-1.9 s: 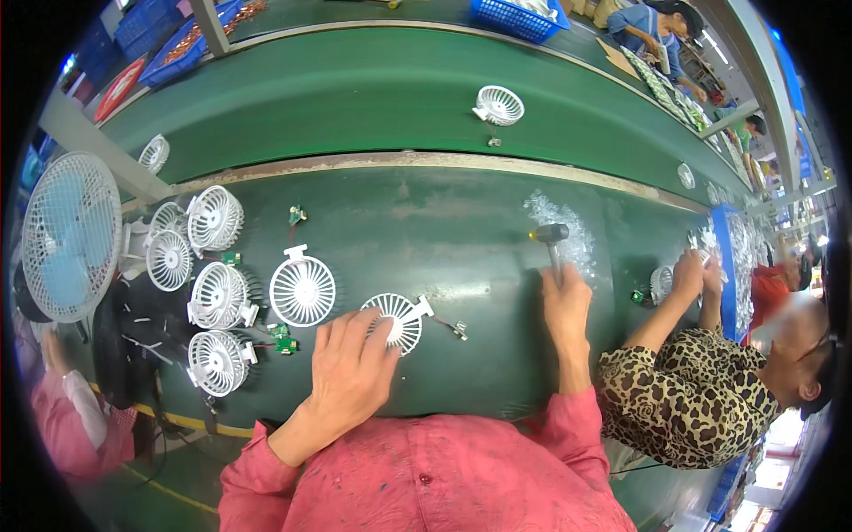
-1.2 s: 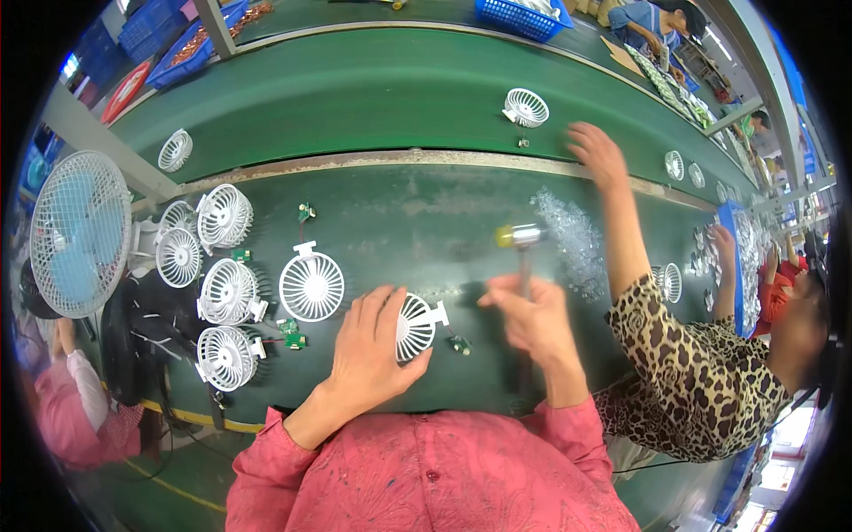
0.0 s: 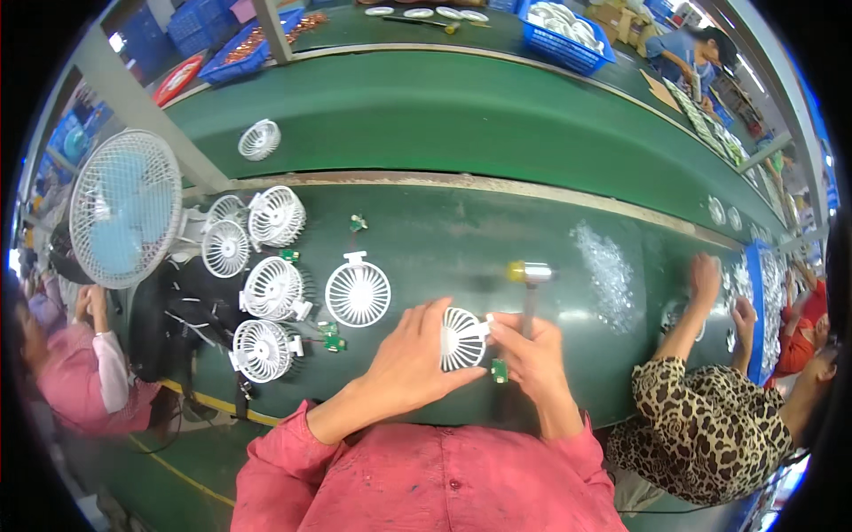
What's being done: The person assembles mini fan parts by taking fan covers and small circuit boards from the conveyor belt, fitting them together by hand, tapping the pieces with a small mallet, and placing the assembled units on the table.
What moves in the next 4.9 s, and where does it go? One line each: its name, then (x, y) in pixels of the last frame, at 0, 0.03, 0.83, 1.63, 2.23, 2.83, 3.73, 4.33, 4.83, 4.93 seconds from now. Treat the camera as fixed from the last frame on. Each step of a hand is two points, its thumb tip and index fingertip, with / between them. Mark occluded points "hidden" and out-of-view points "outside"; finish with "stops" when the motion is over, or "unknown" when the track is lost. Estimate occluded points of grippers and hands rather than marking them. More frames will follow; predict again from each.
small mallet with yellow and black head: (528, 309) (528, 305) (592, 341) (492, 315) (514, 278) (488, 283) (468, 330) (455, 348) (496, 303) (506, 299)
white fan cover with wired circuit board: (457, 338) (455, 333) (598, 154) stops
white fan cover with wired circuit board: (357, 293) (357, 293) (357, 293) (450, 318) (465, 306) (430, 293) (427, 294) (448, 308) (437, 328) (438, 327)
left hand: (468, 364)/(445, 302) (468, 360)/(444, 299) (361, 253)/(343, 236) (425, 322)/(437, 305) (435, 339)/(441, 326) (436, 322)/(453, 325) (428, 323)/(438, 318) (428, 330)/(441, 342) (448, 361)/(454, 341) (448, 359)/(453, 339)
right hand: (491, 326)/(484, 316) (493, 322)/(487, 313) (572, 314)/(554, 315) (471, 337)/(481, 311) (494, 291)/(484, 287) (468, 298)/(465, 292) (466, 351)/(471, 330) (458, 347)/(459, 331) (492, 315)/(500, 299) (505, 315)/(509, 294)

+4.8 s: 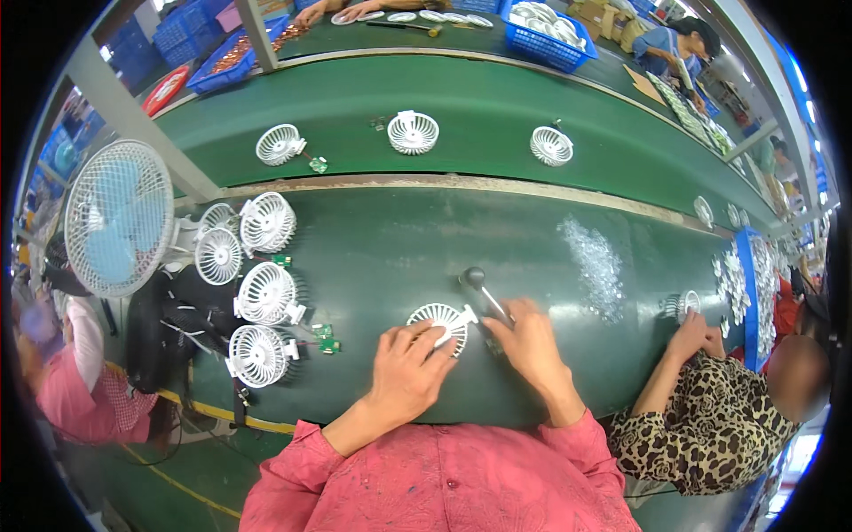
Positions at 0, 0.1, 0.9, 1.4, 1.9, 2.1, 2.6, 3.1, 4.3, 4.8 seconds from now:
small mallet with yellow and black head: (495, 306) (505, 302) (555, 282) (524, 303) (497, 320) (500, 320) (501, 324) (594, 307) (610, 302) (546, 269)
white fan cover with wired circuit board: (437, 331) (438, 330) (431, 343) (439, 349) (446, 360) (447, 361) (442, 352) (369, 156) (357, 106) (357, 106)
white fan cover with wired circuit board: (278, 144) (278, 144) (278, 144) (278, 144) (278, 144) (278, 144) (278, 144) (278, 144) (436, 131) (476, 251)
left hand: (449, 363)/(454, 344) (448, 361)/(453, 342) (443, 374)/(429, 329) (448, 378)/(435, 321) (454, 388)/(443, 329) (453, 388)/(442, 329) (454, 379)/(427, 315) (359, 202)/(355, 164) (439, 176)/(433, 147) (451, 293)/(456, 280)
right hand: (491, 318)/(499, 302) (504, 317)/(507, 296) (547, 292)/(555, 299) (507, 320)/(497, 320) (482, 327)/(470, 338) (484, 327)/(472, 338) (478, 337)/(473, 330) (596, 321)/(596, 306) (597, 296)/(603, 283) (526, 273)/(516, 269)

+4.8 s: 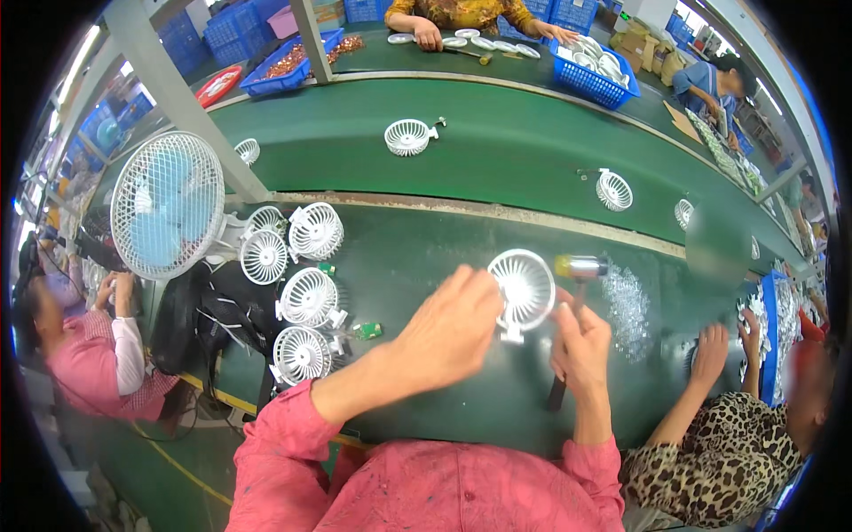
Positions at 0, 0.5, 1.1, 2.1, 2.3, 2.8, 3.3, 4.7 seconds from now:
small mallet with yellow and black head: (576, 306) (546, 310) (538, 310) (487, 372) (472, 381) (476, 392) (471, 398) (490, 372)
white fan cover with wired circuit board: (519, 289) (498, 324) (476, 306) (475, 306) (467, 308) (485, 320) (498, 330) (487, 327)
left hand: (485, 322)/(492, 310) (465, 355)/(474, 339) (460, 334)/(486, 344) (458, 348)/(466, 325) (467, 362)/(458, 325) (463, 378)/(430, 313) (462, 371)/(437, 309) (461, 363)/(445, 321)
right hand: (558, 309)/(548, 303) (526, 317)/(517, 307) (513, 322)/(515, 300) (479, 387)/(477, 369) (477, 392)/(475, 362) (490, 382)/(485, 356) (480, 390)/(474, 362) (490, 381)/(492, 367)

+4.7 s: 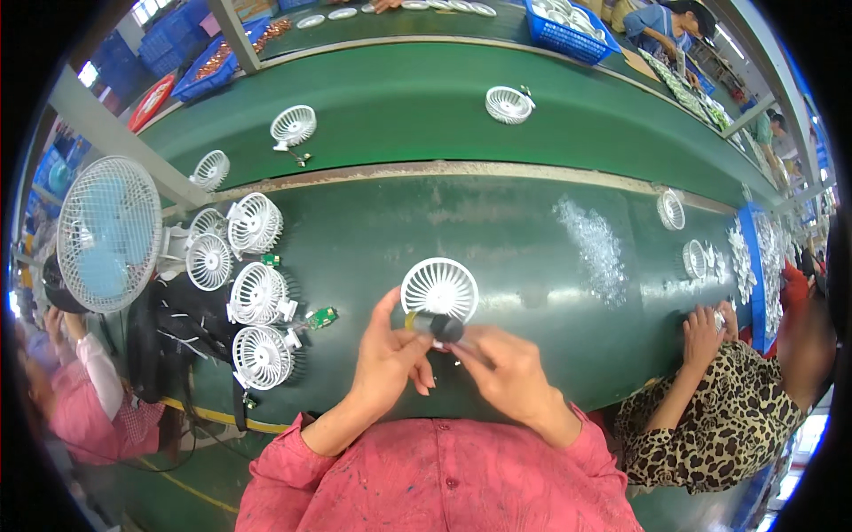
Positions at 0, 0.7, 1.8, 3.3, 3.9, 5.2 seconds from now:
small mallet with yellow and black head: (459, 342) (486, 273) (589, 264) (487, 304) (509, 298) (503, 273)
white fan cover with wired circuit board: (439, 294) (427, 318) (415, 313) (416, 338) (390, 147) (453, 109)
white fan cover with wired circuit board: (209, 170) (209, 170) (209, 170) (209, 170) (209, 170) (450, 310)
left hand: (427, 336)/(405, 294) (444, 354)/(449, 328) (415, 341)/(408, 311) (442, 367)/(424, 304) (383, 194)/(390, 159) (408, 337)/(404, 316)
right hand: (461, 352)/(461, 337) (471, 298)/(481, 300) (584, 274)/(592, 277) (465, 325)/(454, 317) (485, 310)/(480, 306) (486, 286)/(477, 281)

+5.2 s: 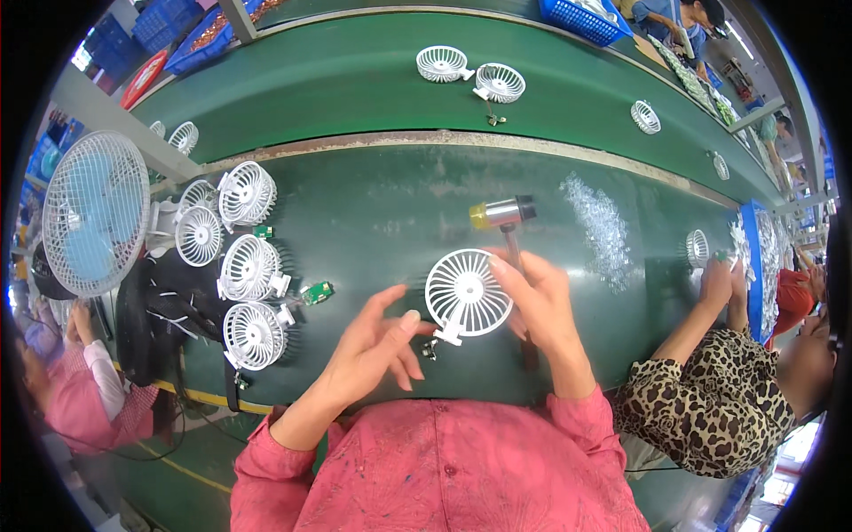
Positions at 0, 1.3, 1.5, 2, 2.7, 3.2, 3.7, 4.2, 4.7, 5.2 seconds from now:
small mallet with yellow and black head: (513, 250) (455, 295) (457, 296) (456, 311) (495, 245) (500, 256) (551, 271) (601, 240) (589, 232) (526, 244)
white fan cover with wired circuit board: (469, 291) (401, 259) (407, 263) (404, 263) (415, 295) (417, 285) (420, 287) (429, 285) (388, 284) (418, 284)
left hand: (411, 317)/(405, 293) (403, 282)/(420, 281) (407, 285)/(416, 275) (406, 288)/(422, 294) (440, 340)/(436, 316) (442, 326)/(446, 301) (439, 327)/(444, 302) (423, 328)/(428, 301) (442, 330)/(426, 284) (437, 330)/(419, 264)
right hand: (494, 263)/(484, 257) (437, 332)/(441, 304) (449, 333)/(457, 308) (450, 320)/(452, 302) (461, 269)/(463, 278) (504, 275)/(505, 256) (547, 282)/(550, 277) (592, 252)/(594, 253) (586, 245)/(594, 250) (503, 260)/(493, 263)

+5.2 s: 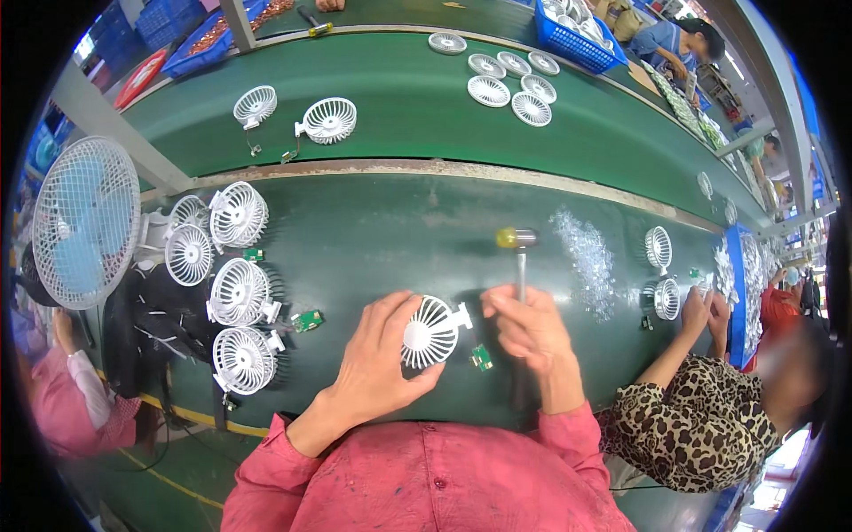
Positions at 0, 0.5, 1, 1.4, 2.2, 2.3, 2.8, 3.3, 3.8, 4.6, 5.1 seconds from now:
small mallet with yellow and black head: (520, 279) (493, 291) (487, 297) (506, 290) (496, 295) (496, 295) (475, 267) (435, 281) (454, 270) (436, 324) (438, 318)
white fan cover with wired circuit board: (426, 331) (419, 343) (415, 332) (416, 327) (269, 104) stops
white fan cover with wired circuit board: (254, 104) (254, 104) (254, 104) (254, 104) (254, 104) (333, 85) (413, 280) (411, 310) (419, 303) (385, 283) (367, 274)
left hand: (432, 362)/(418, 299) (436, 372)/(425, 308) (433, 365)/(415, 301) (415, 339)/(404, 306) (345, 151)/(335, 133) (351, 150)/(343, 135) (422, 384)/(425, 350) (398, 354)/(393, 357) (399, 324)/(424, 329) (393, 313)/(412, 315) (379, 308)/(394, 302)
right hand: (498, 295)/(487, 297) (473, 301)/(459, 314) (455, 319)/(450, 307) (477, 302)/(475, 294) (477, 309)/(472, 316) (476, 308)/(470, 315) (459, 282)/(465, 276) (431, 296)/(438, 291) (449, 288)/(461, 294) (430, 350)/(427, 326) (440, 337)/(437, 324)

